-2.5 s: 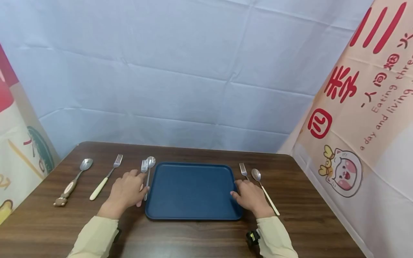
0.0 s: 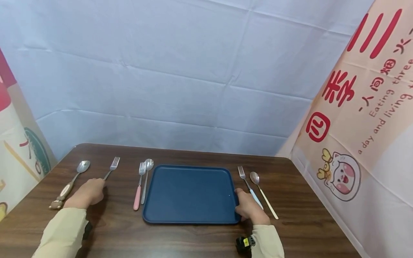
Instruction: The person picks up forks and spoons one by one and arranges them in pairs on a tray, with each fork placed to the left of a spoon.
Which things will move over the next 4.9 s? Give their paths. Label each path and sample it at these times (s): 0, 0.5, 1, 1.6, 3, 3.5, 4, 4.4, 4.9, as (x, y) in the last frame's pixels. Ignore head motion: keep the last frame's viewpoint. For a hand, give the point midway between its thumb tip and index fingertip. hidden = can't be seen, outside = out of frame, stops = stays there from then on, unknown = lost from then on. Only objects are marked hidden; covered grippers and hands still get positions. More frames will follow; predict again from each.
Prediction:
fork with pale yellow handle: hidden hidden hidden (98, 177) (130, 184) (139, 186) (148, 187) (154, 189) (154, 189)

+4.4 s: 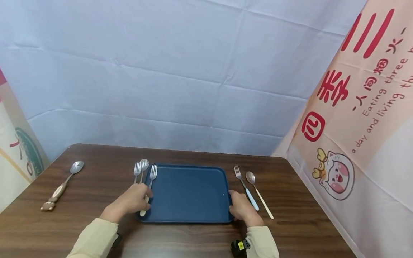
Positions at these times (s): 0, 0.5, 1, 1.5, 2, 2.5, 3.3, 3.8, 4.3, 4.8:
left hand: (155, 201) (152, 204) (153, 204) (159, 198) (158, 197) (153, 198) (129, 193) (117, 189) (102, 190) (89, 190)

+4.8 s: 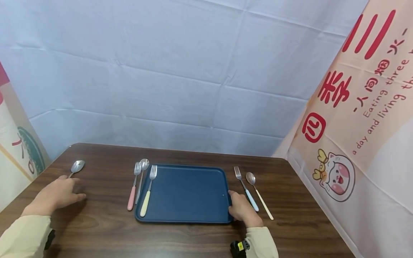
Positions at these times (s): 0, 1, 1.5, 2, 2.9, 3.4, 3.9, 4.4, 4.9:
spoon with brown bear handle: (65, 183) hidden hidden (63, 182) (71, 184) (76, 185) (92, 187) (103, 188) (112, 189)

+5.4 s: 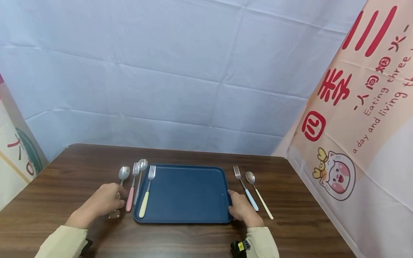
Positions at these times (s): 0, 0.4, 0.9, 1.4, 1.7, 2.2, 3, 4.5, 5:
spoon with brown bear handle: (119, 192) (128, 192) (135, 190) (144, 190) (149, 191) (154, 190) (160, 191) stops
left hand: (130, 199) (136, 201) (145, 196) (153, 196) (158, 196) (164, 195) (170, 197) (170, 193) (167, 196)

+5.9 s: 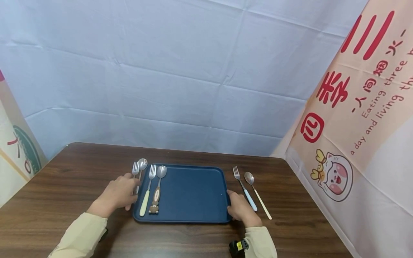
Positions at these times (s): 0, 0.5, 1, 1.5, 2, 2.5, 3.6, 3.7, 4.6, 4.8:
fork with pink handle: (132, 186) (132, 186) (128, 186) (125, 187) (125, 186) (120, 181) (123, 185) (124, 184) (142, 183) (147, 184)
left hand: (143, 190) (136, 196) (134, 197) (130, 197) (129, 197) (125, 192) (129, 195) (130, 195) (150, 194) (154, 195)

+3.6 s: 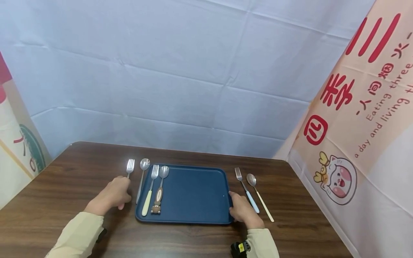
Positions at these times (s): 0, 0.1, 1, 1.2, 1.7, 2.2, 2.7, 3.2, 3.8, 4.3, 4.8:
fork with pink handle: (126, 184) (127, 184) (144, 183) (150, 183) (160, 182) (170, 186) (174, 190) (177, 192) stops
left hand: (131, 195) (133, 195) (152, 194) (156, 195) (167, 193) (175, 197) (179, 201) (184, 202) stops

